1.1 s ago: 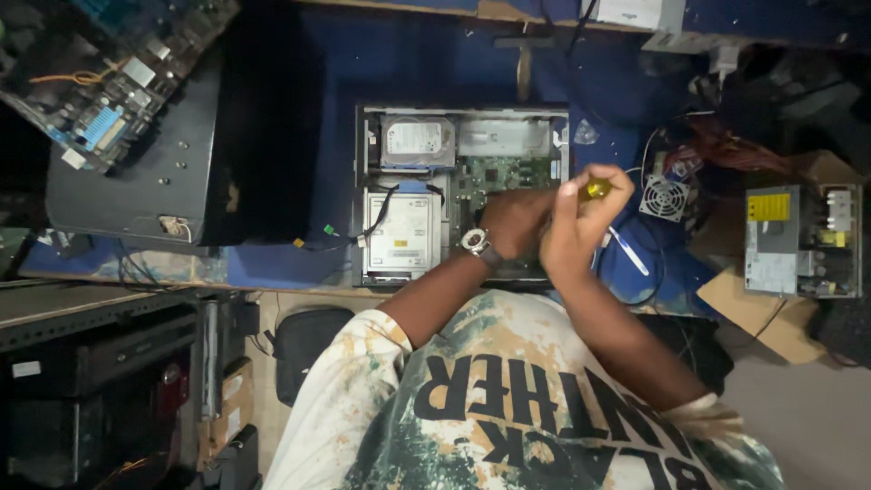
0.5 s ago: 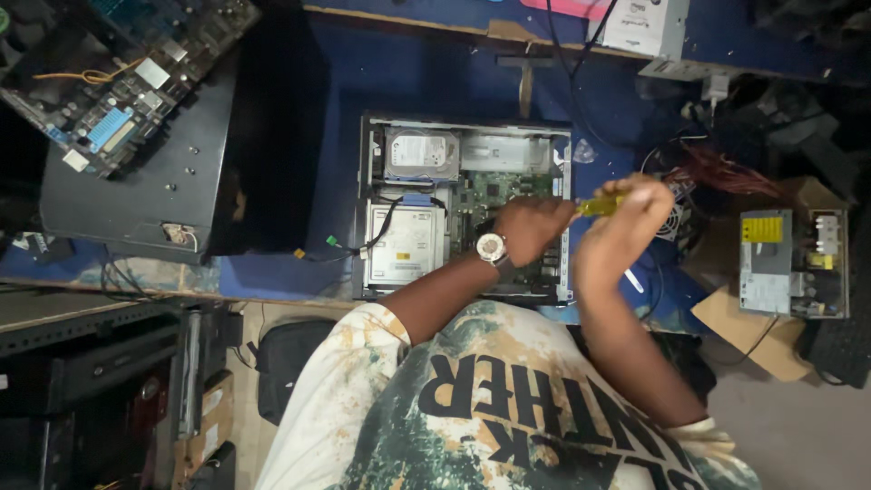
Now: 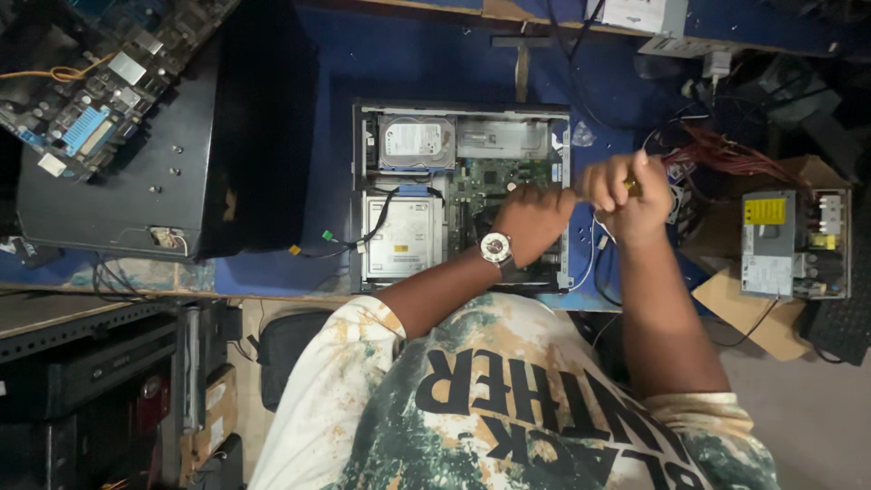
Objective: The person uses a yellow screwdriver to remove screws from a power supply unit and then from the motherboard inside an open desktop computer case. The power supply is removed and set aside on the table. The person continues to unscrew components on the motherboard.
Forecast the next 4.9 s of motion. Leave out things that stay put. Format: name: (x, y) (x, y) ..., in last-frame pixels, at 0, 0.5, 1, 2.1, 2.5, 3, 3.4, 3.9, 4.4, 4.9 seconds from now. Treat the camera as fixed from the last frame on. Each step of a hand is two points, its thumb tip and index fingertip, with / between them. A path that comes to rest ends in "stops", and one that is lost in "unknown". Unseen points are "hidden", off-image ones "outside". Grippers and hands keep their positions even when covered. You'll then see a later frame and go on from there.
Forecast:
yellow screwdriver: (599, 193) (595, 191) (591, 186) (584, 174) (580, 187) (575, 193) (575, 197) (575, 196) (569, 198) (566, 197)
left hand: (557, 207)/(556, 202) (561, 201)/(559, 198) (560, 201)/(571, 186) (557, 196)/(556, 185) (561, 198)/(565, 191) (556, 203)/(558, 197) (553, 204)/(560, 194) (552, 204)/(555, 191) stops
right hand: (647, 154)/(622, 200) (647, 146)/(617, 193) (593, 165)/(601, 171) (577, 170)/(588, 166) (606, 143)/(590, 194) (607, 160)/(590, 198) (627, 165)/(588, 192) (566, 198)/(598, 186) (556, 197)/(595, 188) (570, 191)/(590, 189)

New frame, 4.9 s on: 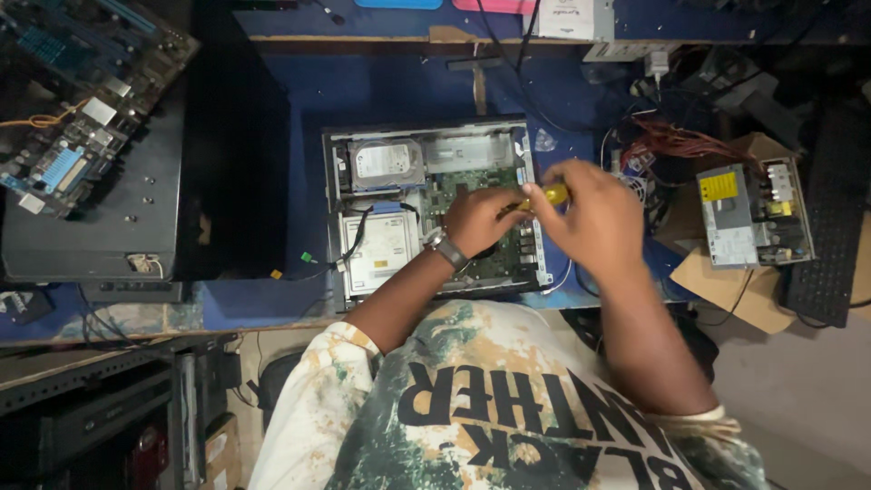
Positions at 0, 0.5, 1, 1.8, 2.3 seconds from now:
yellow screwdriver: (536, 200) (533, 206) (534, 202) (468, 219) (349, 243)
left hand: (524, 215)/(523, 202) (529, 218)/(531, 207) (529, 214)/(527, 202) (477, 208)/(490, 200) (369, 262)/(381, 261)
right hand: (535, 192)/(554, 188) (546, 215)/(546, 195) (540, 219)/(545, 165) (515, 213)/(536, 190) (466, 249)/(497, 199)

